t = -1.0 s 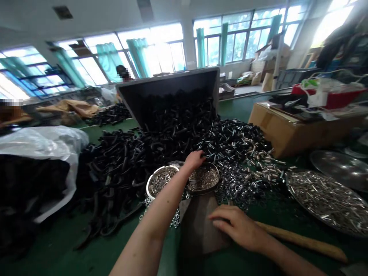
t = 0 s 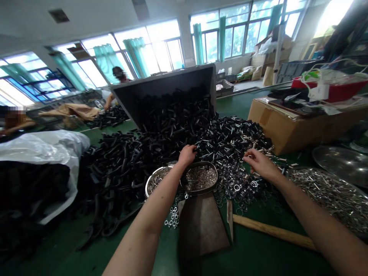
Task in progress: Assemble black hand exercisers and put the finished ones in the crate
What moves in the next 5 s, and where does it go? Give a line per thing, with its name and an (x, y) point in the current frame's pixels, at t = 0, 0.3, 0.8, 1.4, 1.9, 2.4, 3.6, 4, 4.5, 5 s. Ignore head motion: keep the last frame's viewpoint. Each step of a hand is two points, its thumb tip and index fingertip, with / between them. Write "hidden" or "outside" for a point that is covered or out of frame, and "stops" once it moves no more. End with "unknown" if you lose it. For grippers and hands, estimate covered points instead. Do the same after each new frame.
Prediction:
black slotted exerciser handle: hidden hidden (159, 151) (144, 206) (151, 209) (134, 246) (154, 266) (173, 261) (186, 261) outside
steel coil spring: (246, 156) (241, 184) (236, 197) (222, 215) (199, 239) (207, 240) (188, 261) (194, 242) (193, 248) (193, 239)
left hand: (196, 153)/(197, 148) (193, 152)/(194, 149) (173, 161)/(173, 158) (132, 210)/(144, 203) (155, 213)/(155, 200) (151, 239)/(153, 231) (183, 269)/(183, 256) (187, 266)/(186, 247) (197, 259)/(197, 252) (186, 256)/(200, 267)
right hand: (244, 158)/(243, 158) (240, 180)/(241, 181) (235, 196)/(234, 195) (222, 214)/(221, 211) (197, 238)/(197, 235) (206, 240)/(206, 236) (184, 270)/(187, 258) (192, 249)/(190, 239) (190, 258)/(183, 252) (218, 196)/(216, 197)

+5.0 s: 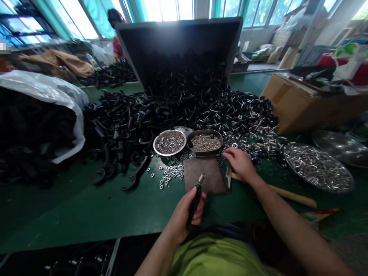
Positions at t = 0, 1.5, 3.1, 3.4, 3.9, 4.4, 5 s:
black slotted exerciser handle: (195, 202) (190, 196) (187, 191) (187, 187) (191, 183) (196, 184) (195, 183)
steel coil spring: (201, 179) (193, 173) (181, 173) (182, 170) (196, 172) (201, 172) (201, 172)
left hand: (196, 187)/(205, 197) (193, 178)/(198, 186) (186, 177)/(188, 182) (188, 175)/(187, 175) (201, 190)/(193, 176) stops
right hand: (223, 155)/(221, 156) (246, 154)/(238, 151) (196, 183)/(191, 179) (195, 179)/(193, 177) (192, 150)/(192, 152) (177, 131)/(176, 133) (173, 132)/(173, 134)

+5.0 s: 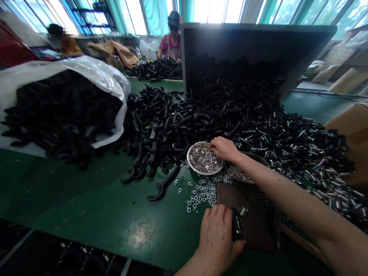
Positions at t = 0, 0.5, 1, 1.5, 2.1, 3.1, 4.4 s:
black slotted exerciser handle: (235, 225) (234, 226) (235, 227) (237, 229) (230, 233) (238, 225) (236, 231)
steel coil spring: (244, 212) (245, 212) (246, 213) (247, 214) (241, 203) (250, 213) hidden
adjusting screw with black knob: (239, 232) (239, 231) (240, 233) (243, 234) (227, 210) hidden (243, 236)
wooden-handled hammer: (311, 248) (311, 248) (311, 248) (311, 248) hidden hidden (319, 272)
left hand: (243, 243)/(234, 215) (242, 243)/(234, 216) (241, 242)/(235, 215) (242, 245)/(243, 213) (222, 204)/(232, 210) (255, 246)/(245, 213) (247, 251)/(238, 220)
right hand: (213, 148)/(211, 149) (240, 208)/(241, 211) (240, 218)/(238, 220) (245, 165)/(244, 166) (259, 190)/(254, 186) (250, 223)/(249, 226) (291, 252)/(274, 229)

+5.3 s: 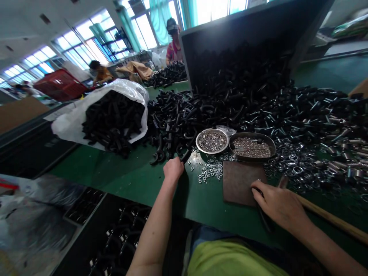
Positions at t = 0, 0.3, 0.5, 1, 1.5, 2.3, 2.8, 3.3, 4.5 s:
black slotted exerciser handle: (263, 212) (262, 211) (255, 210) (253, 217) (246, 218) (250, 215) (250, 213) (243, 207) (243, 207)
steel coil spring: hidden hidden (252, 179) (252, 180) (245, 182) (248, 191) (248, 189) (239, 180) (239, 180)
adjusting screw with black knob: hidden hidden hidden (271, 205) (259, 199) hidden hidden (251, 193) (251, 193)
black hooked exerciser handle: (183, 158) (182, 169) (205, 173) (233, 193) (229, 198) (231, 202) (236, 198) (227, 195) (227, 195)
left hand: (182, 162)/(180, 161) (179, 162)/(181, 159) (219, 186)/(207, 170) (266, 217)/(237, 178) (252, 200)/(237, 179) (247, 214)/(236, 181) (251, 211)/(241, 178) (216, 166)/(216, 160) (226, 170)/(227, 167)
right hand: (256, 190)/(254, 189) (257, 188)/(253, 188) (257, 189)/(249, 185) (255, 195)/(247, 192) (254, 203)/(245, 194) (239, 193)/(242, 198) (243, 188)/(243, 191) (225, 136)/(224, 138) (240, 168)/(240, 169)

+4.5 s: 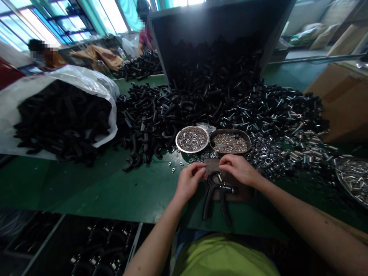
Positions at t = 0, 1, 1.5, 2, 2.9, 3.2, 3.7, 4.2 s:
black slotted exerciser handle: (224, 205) (224, 207) (224, 206) (212, 189) (215, 195) stops
adjusting screw with black knob: (232, 189) (233, 192) (232, 192) (217, 168) (212, 180) stops
black hooked exerciser handle: (209, 195) (215, 178) (211, 190) (211, 205) (232, 195) stops
wooden-handled hammer: hidden (311, 213) (279, 206) (303, 208) (278, 190) (278, 190) (278, 190) hidden
left hand: (206, 170)/(208, 166) (221, 188)/(224, 190) (216, 196)/(216, 183) (219, 192)/(218, 181) (223, 140)/(223, 140) (222, 137)/(223, 137) (221, 142)/(223, 141) (212, 183)/(209, 184)
right hand: (220, 165)/(220, 167) (275, 192)/(278, 191) (246, 189)/(234, 178) (268, 193)/(263, 183) (231, 137)/(232, 135) (232, 138)/(232, 139) (236, 145)/(234, 142) (227, 170)/(226, 170)

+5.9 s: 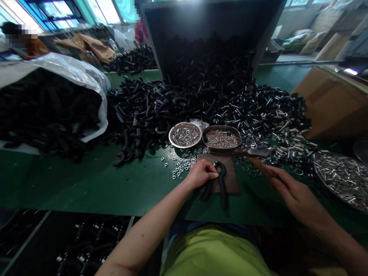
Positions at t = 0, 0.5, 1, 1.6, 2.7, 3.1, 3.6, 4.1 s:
black slotted exerciser handle: (206, 191) (206, 190) (208, 183) (197, 181) (124, 190) stops
steel coil spring: (214, 164) (215, 164) (214, 167) (205, 167) hidden hidden (136, 174) (136, 174)
adjusting screw with black knob: hidden hidden (203, 171) (195, 172) (145, 175) (127, 177) stops
black hooked exerciser handle: (223, 186) (223, 186) (223, 186) (209, 186) (156, 187) (136, 188) stops
wooden-handled hammer: (277, 179) (266, 168) (309, 184) (278, 203) (284, 196) stops
black slotted exerciser handle: hidden hidden hidden hidden (212, 107) (191, 131) (172, 178) (186, 189)
steel coil spring: hidden hidden hidden hidden hidden hidden (241, 170) (218, 193)
left hand: (218, 175)/(216, 174) (218, 175)/(215, 174) (213, 188)/(208, 182) (198, 183)/(196, 181) (216, 107)/(214, 106) (193, 131)/(187, 125) (174, 177)/(172, 181) (204, 191)/(201, 186)
right hand: (274, 182)/(264, 170) (255, 171)/(247, 156) (279, 192)/(268, 172) (259, 191)/(250, 177) (281, 175)/(274, 168) (271, 149)/(262, 146) (236, 169)/(237, 165) (215, 197)/(215, 190)

